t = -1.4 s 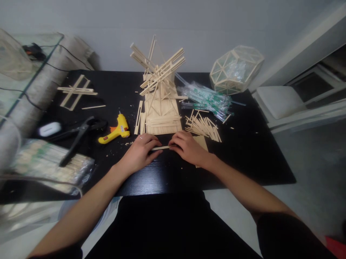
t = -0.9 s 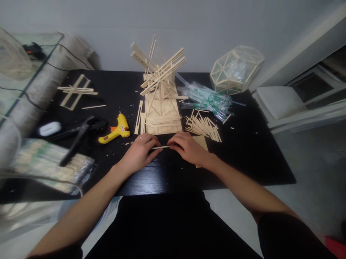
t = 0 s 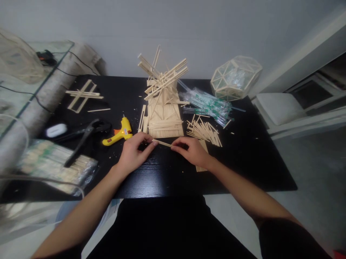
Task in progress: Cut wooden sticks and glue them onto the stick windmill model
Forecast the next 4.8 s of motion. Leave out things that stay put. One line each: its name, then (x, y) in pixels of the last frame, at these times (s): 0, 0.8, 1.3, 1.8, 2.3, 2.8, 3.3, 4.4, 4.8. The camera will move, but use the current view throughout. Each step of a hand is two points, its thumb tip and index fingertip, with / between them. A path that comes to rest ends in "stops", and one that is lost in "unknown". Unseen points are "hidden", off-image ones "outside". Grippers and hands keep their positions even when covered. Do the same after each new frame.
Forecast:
black cutting pliers: (85, 135) (85, 135) (85, 135) (109, 138) (127, 140) (155, 145) (159, 148) stops
thin wooden stick pair: (164, 144) (174, 151) (175, 149) (176, 143) (179, 145) (179, 147) (182, 150) stops
left hand: (156, 142)/(152, 143) (124, 129)/(121, 126) unknown
right hand: (171, 148)/(171, 148) (168, 148)/(170, 150) (169, 146)/(170, 148) (172, 144)/(172, 145) (174, 140)/(170, 145) (174, 144)/(172, 150) (174, 147)/(172, 154) (174, 147)/(173, 154) (175, 148)/(175, 156)

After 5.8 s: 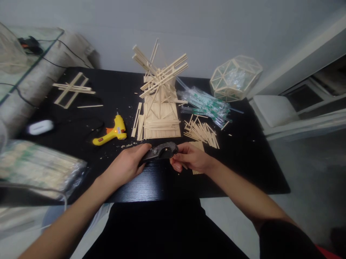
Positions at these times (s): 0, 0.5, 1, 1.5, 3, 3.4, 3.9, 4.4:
black cutting pliers: (155, 153) (155, 152) (155, 152) (155, 151) (155, 150) (156, 159) (157, 160) (156, 157)
thin wooden stick pair: (180, 159) (178, 154) (178, 154) hidden hidden (174, 162) (176, 166) (174, 161)
right hand: (172, 156)/(172, 164) (171, 153)/(171, 160) (171, 153)/(171, 161) (171, 150)/(173, 158) (170, 150)/(171, 158) (177, 164)/(177, 173) (177, 167)/(177, 176) (173, 161)/(173, 169)

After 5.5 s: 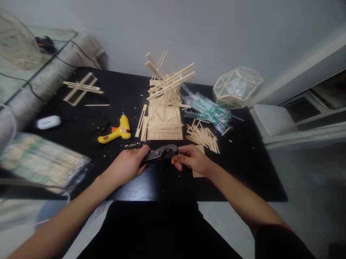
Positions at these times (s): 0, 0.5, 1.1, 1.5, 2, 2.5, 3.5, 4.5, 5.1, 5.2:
black cutting pliers: (157, 154) (146, 138) (150, 143) (153, 140) (156, 146) (161, 149) stops
thin wooden stick pair: hidden (174, 155) (176, 148) (180, 155) (179, 159) (181, 165) stops
left hand: (143, 160)/(146, 158) (151, 148)/(147, 153) (154, 151)/(149, 153) (157, 148)/(153, 149) (153, 154)/(152, 145) (151, 155)/(152, 144) (149, 156)/(151, 145) (153, 156)/(155, 146) (153, 157)/(157, 144) (154, 158)/(157, 144)
right hand: (172, 157)/(173, 164) (172, 155)/(172, 162) (174, 148)/(171, 149) (176, 143)/(169, 148) (175, 148)/(173, 150) (175, 152)/(174, 154) (173, 151)/(174, 155) (175, 153)/(174, 156) stops

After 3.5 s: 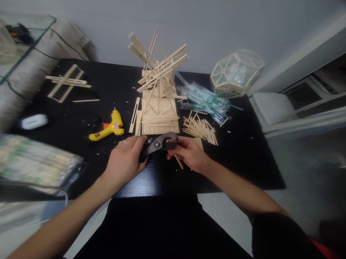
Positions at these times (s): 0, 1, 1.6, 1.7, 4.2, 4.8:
black cutting pliers: (155, 145) (155, 144) (156, 146) (156, 146) hidden (64, 128)
thin wooden stick pair: (177, 158) (178, 158) (177, 160) (177, 160) (165, 157) (166, 133)
right hand: (168, 146)/(170, 149) (170, 147)/(170, 150) (170, 149)/(171, 153) (170, 149)/(171, 152) (165, 147)/(168, 142) (179, 129)/(181, 128)

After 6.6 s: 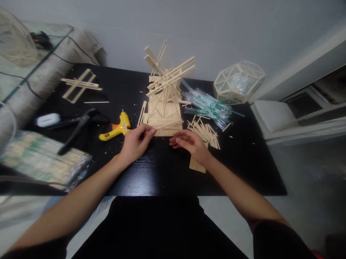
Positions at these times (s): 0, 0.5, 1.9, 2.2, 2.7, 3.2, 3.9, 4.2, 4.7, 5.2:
thin wooden stick pair: (167, 125) (167, 137) (165, 135) (166, 135) (166, 135) (164, 144) (130, 112) (145, 126) hidden hidden
left hand: (154, 131)/(153, 135) (161, 138)/(159, 137) (155, 131)/(153, 139) (154, 130)/(152, 139) (155, 133)/(154, 138) (156, 135)/(154, 139) (128, 114)/(128, 112) (144, 125)/(144, 124) (147, 129)/(146, 130) (155, 136)/(156, 132)
right hand: (176, 140)/(174, 136) (180, 134)/(179, 136) (179, 134)/(179, 135) (177, 136)/(178, 136) (177, 136)/(178, 137) (168, 151)/(170, 152) (176, 139)/(174, 139) (176, 140)/(171, 135) (177, 138)/(172, 133) (178, 135)/(174, 136)

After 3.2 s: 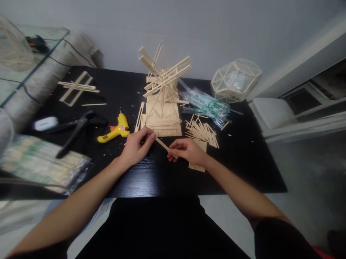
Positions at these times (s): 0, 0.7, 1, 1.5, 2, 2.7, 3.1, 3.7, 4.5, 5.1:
thin wooden stick pair: (163, 145) (128, 113) (143, 127) hidden hidden hidden hidden hidden hidden hidden
thin wooden stick pair: hidden hidden hidden (162, 132) (164, 134) (165, 138) (166, 141) (166, 152) stops
left hand: (155, 135)/(153, 140) (126, 115)/(125, 113) (142, 126)/(142, 125) (145, 130)/(145, 131) (154, 136)/(155, 132) (158, 138)/(156, 138) (159, 143)/(155, 143) (165, 162)/(163, 162) (127, 137)/(127, 130) (116, 135)/(116, 127)
right hand: (167, 151)/(169, 152) (174, 139)/(173, 139) (175, 140)/(170, 135) (176, 138)/(170, 133) (177, 135)/(172, 136) (175, 137)/(174, 139) (175, 138)/(174, 140) (168, 146)/(167, 148) (165, 170)/(161, 161) (164, 167)/(163, 163)

